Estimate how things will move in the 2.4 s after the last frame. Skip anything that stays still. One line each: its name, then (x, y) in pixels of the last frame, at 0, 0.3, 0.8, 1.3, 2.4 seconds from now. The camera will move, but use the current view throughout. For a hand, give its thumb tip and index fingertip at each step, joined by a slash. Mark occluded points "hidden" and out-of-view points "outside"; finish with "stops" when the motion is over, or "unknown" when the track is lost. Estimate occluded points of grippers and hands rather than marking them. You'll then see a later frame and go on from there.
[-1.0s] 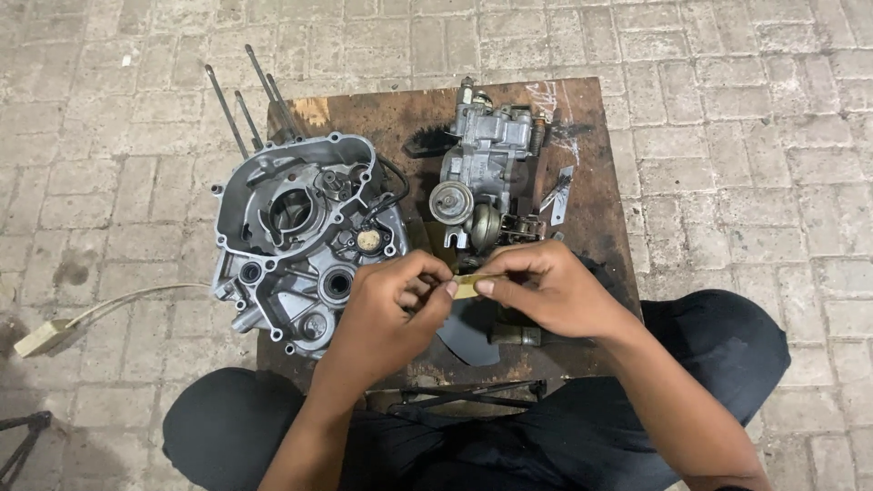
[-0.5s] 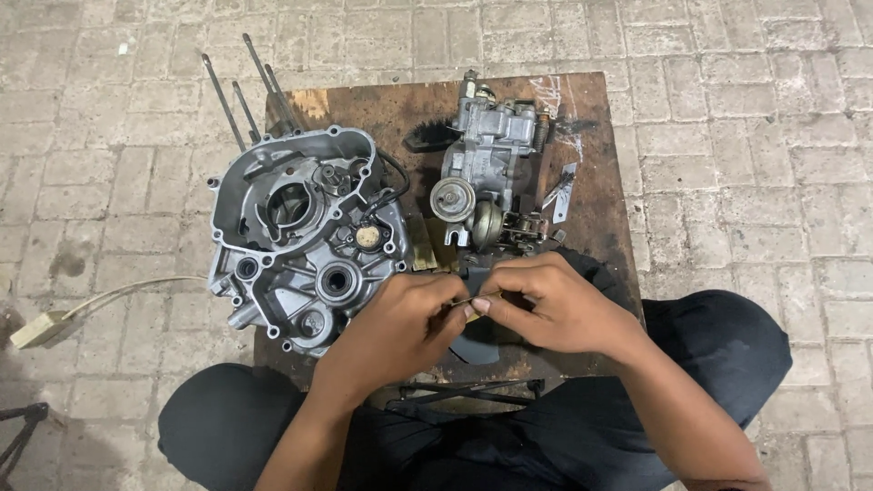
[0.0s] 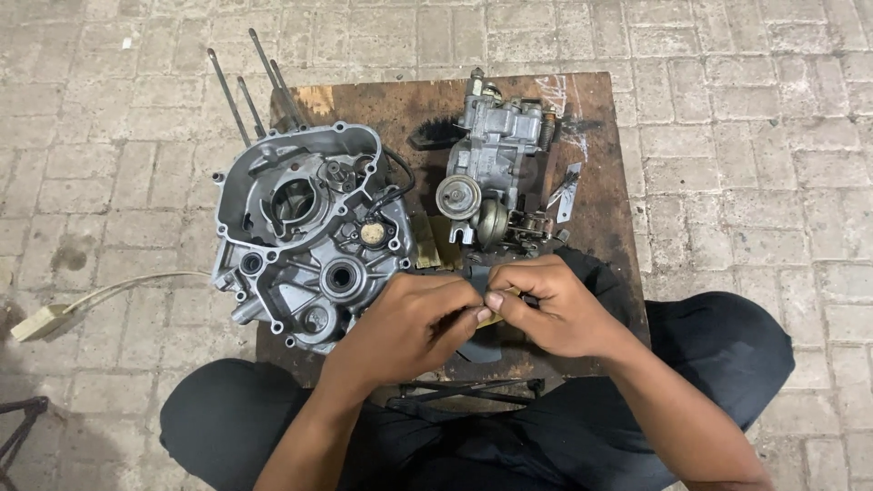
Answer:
small yellow-backed piece of sandpaper: (491, 311) (494, 300) (495, 284) (490, 287) (500, 293)
left hand: (481, 302)/(467, 327) (488, 303)/(476, 325) (488, 310)/(500, 316) (476, 285)/(492, 288) (486, 298)/(502, 293)
right hand: (490, 292)/(499, 319) (487, 282)/(491, 314) (483, 274)/(487, 294) (488, 301)/(488, 281) (509, 284)/(509, 289)

